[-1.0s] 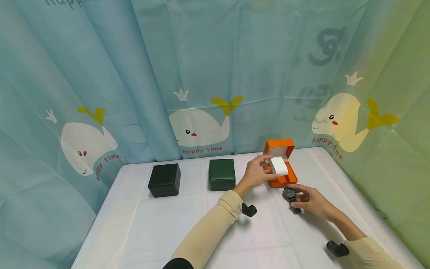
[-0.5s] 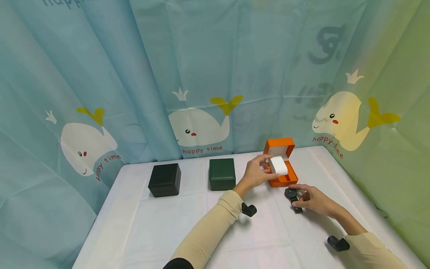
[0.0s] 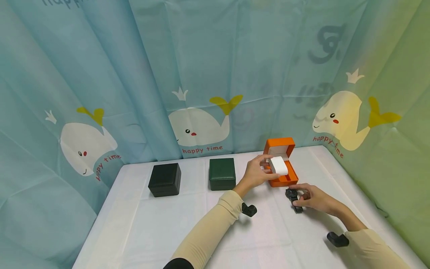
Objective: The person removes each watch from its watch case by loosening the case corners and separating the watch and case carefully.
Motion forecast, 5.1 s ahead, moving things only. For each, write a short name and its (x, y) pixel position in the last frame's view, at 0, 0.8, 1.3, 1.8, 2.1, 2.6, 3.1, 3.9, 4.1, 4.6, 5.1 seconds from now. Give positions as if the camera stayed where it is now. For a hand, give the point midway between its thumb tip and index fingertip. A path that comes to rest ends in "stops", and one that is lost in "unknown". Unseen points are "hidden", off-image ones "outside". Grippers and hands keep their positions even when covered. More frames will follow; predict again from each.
right hand: (291, 196) (295, 193) (297, 191) (298, 188) (299, 183) (300, 182) (302, 183) (304, 185) stops

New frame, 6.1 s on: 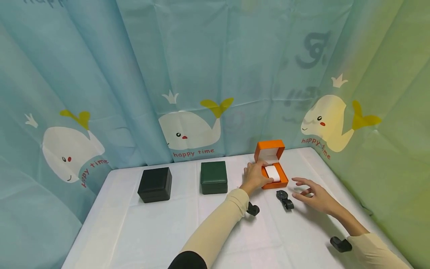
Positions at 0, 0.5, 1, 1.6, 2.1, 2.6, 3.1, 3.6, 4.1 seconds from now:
left hand: (272, 173) (274, 171) (267, 174) (251, 172) (236, 169) (222, 168) (207, 170) (202, 173) (204, 176)
right hand: (294, 188) (291, 184) (288, 181) (283, 175) (274, 172) (261, 171) (246, 170) (236, 170) (227, 172)

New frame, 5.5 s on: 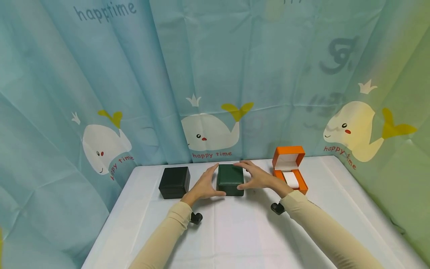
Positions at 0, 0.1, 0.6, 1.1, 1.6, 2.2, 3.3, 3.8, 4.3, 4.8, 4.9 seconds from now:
right hand: (235, 177) (235, 177) (235, 177) (235, 177) (235, 178) (236, 177) (236, 176) (236, 173) (236, 168) (236, 162) (237, 160)

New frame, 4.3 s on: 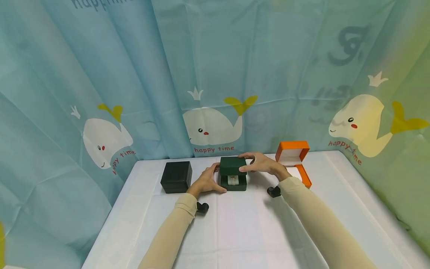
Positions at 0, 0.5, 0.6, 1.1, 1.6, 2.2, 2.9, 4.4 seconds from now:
right hand: (239, 164) (239, 157) (240, 156) (242, 149) (242, 147) (242, 147) (246, 150) (241, 172)

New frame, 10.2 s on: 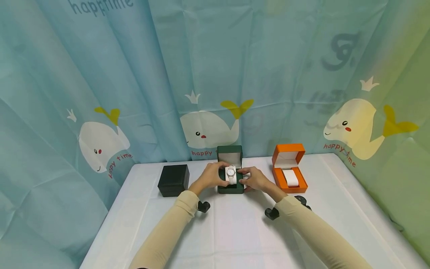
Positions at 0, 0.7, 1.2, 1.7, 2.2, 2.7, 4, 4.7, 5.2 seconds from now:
right hand: (238, 178) (238, 178) (238, 177) (238, 177) (238, 177) (239, 173) (235, 168) (233, 167) (230, 167)

